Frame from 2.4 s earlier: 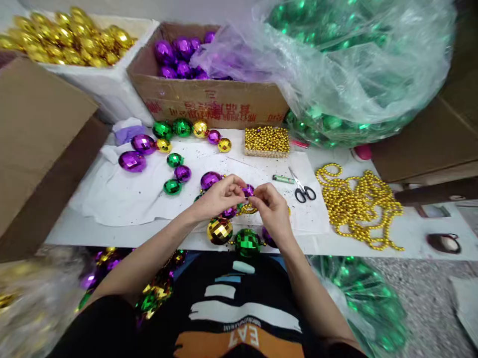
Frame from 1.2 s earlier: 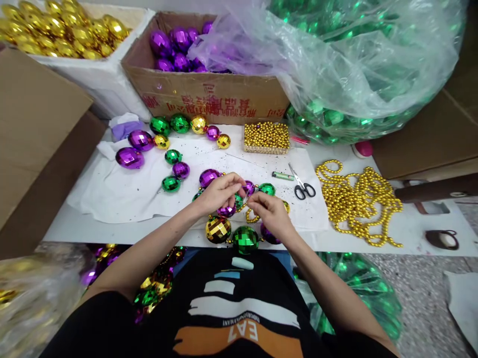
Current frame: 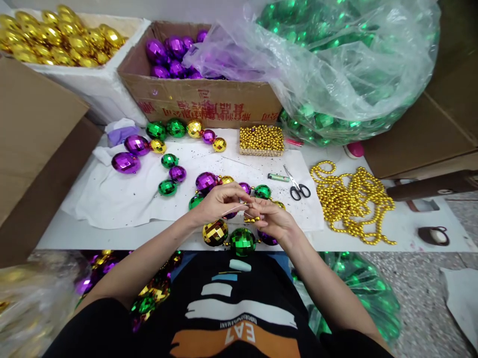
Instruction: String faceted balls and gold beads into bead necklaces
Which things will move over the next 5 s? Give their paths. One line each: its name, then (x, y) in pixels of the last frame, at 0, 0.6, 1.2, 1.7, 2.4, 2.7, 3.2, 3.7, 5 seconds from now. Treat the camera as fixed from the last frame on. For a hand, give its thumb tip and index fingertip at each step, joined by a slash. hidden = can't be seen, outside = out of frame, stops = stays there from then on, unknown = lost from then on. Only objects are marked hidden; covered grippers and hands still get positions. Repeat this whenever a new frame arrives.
looped necklace of faceted balls and gold beads: (233, 214) (236, 215) (238, 213) (235, 210) (240, 209) (239, 208) (239, 212) (239, 211) (236, 181)
left hand: (249, 207)/(251, 204) (248, 203)/(252, 203) (250, 201)/(248, 205) (252, 188)/(244, 189) (249, 193)/(246, 197) (240, 191)/(237, 194) (241, 211)/(239, 220) (224, 216)/(230, 220) (219, 126)/(184, 146)
right hand: (251, 206)/(250, 204) (248, 206)/(249, 204) (248, 206)/(249, 207) (254, 203)/(252, 209) (244, 200)/(242, 202) (255, 194)/(254, 200) (274, 192)/(276, 202) (255, 195)/(264, 204) (254, 94)/(253, 124)

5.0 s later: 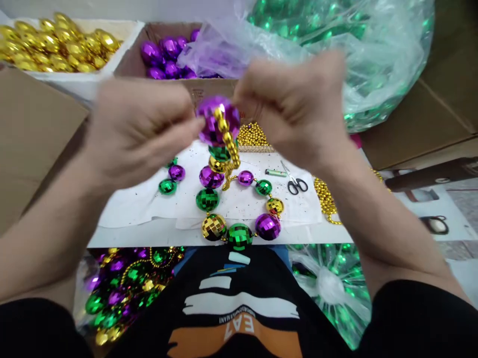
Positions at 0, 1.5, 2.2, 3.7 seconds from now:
looped necklace of faceted balls and gold beads: (226, 174) (232, 205) (228, 189) (219, 191)
left hand: (206, 122)/(175, 143) (226, 207)/(223, 215) (218, 154)/(220, 162) (199, 146)/(197, 157)
right hand: (236, 90)/(240, 119) (234, 205)/(232, 209) (244, 148)/(239, 154) (229, 138)/(225, 146)

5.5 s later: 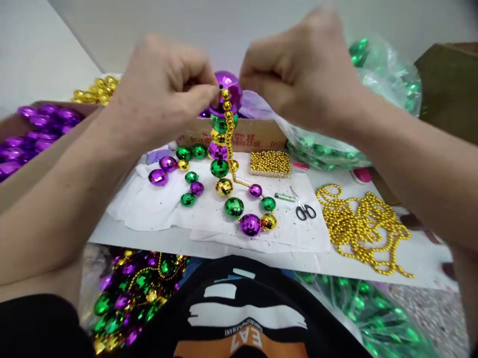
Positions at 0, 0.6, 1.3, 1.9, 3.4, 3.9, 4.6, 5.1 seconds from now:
looped necklace of faceted balls and gold beads: (228, 164) (228, 184) (235, 190) (247, 190) (250, 192) (253, 193) (245, 202) (245, 203)
left hand: (216, 84)/(211, 102) (220, 144)/(222, 152) (227, 176)/(232, 182) (246, 175)/(245, 180) (255, 181)/(252, 187) (253, 182)/(255, 188) (252, 194)/(253, 195) (253, 208)/(246, 205)
right hand: (239, 86)/(248, 104) (241, 145)/(241, 154) (236, 176)/(247, 184) (257, 177)/(263, 183) (260, 185)/(262, 183) (268, 180)/(271, 185) (261, 199)/(255, 201) (255, 209)/(249, 206)

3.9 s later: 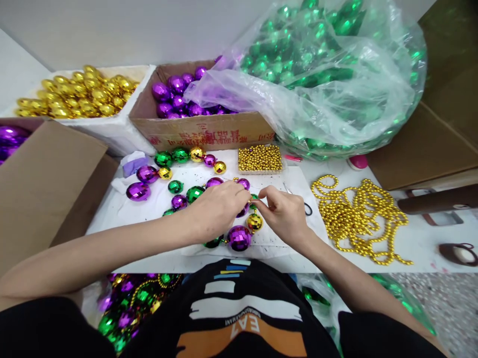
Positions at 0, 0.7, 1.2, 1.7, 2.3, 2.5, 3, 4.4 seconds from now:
looped necklace of faceted balls and gold beads: (239, 213) (233, 219) (234, 218) (235, 212) (220, 217) (218, 220) (217, 215) (226, 203)
left hand: (238, 201)/(241, 207) (240, 209)/(241, 211) (243, 224)/(235, 221) (239, 215)/(236, 221) (215, 228)/(218, 229) (211, 233)/(212, 236) (198, 222)/(199, 227) (237, 212)/(234, 216)
right hand: (255, 196)/(259, 200) (251, 214)/(244, 215) (246, 221)/(240, 218) (255, 230)/(249, 227) (232, 221)/(233, 228) (228, 222)/(228, 227) (230, 222)/(232, 227) (238, 214)/(236, 212)

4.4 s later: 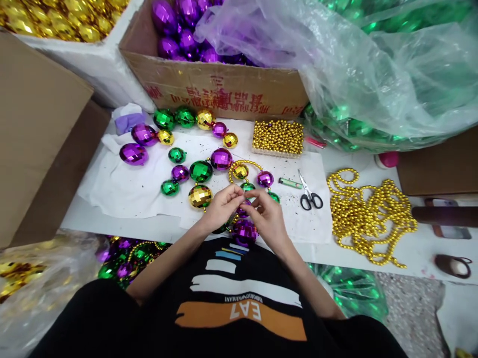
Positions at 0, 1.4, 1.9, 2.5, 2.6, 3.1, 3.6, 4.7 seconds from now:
left hand: (246, 196)/(242, 199) (247, 206)/(243, 205) (244, 188)/(237, 193) (242, 195)/(237, 194) (242, 194)/(239, 193) (245, 210)/(240, 216) (250, 221)/(251, 201) (248, 202)/(241, 208)
right hand: (248, 199)/(247, 196) (249, 205)/(251, 205) (250, 203)/(243, 204) (240, 214)/(240, 217) (244, 216)/(244, 217) (252, 209)/(252, 210) (252, 208)/(251, 209) (245, 202)/(247, 205)

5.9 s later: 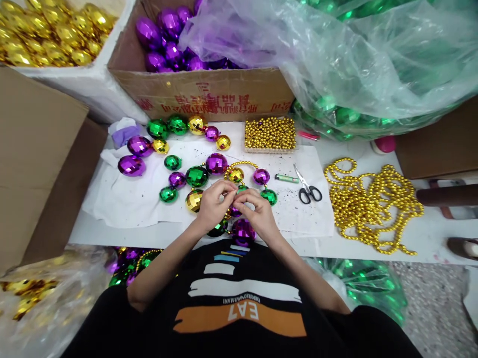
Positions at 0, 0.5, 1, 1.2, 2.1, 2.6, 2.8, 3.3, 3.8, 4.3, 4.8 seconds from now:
left hand: (235, 191)/(234, 195) (235, 191)/(231, 195) (212, 196)/(210, 206) (212, 195)/(210, 204) (226, 201)/(219, 211) (225, 197)/(219, 208) (226, 198)/(219, 208) (221, 183)/(217, 195) (248, 203)/(243, 205) (243, 195)/(239, 198) (245, 199)/(238, 198)
right hand: (235, 201)/(236, 206) (237, 194)/(237, 199) (262, 201)/(263, 210) (272, 200)/(272, 211) (267, 204)/(274, 217) (265, 197)/(272, 210) (267, 197)/(274, 210) (264, 194)/(268, 204) (248, 186)/(247, 194) (247, 203)/(246, 209) (242, 211)/(239, 216)

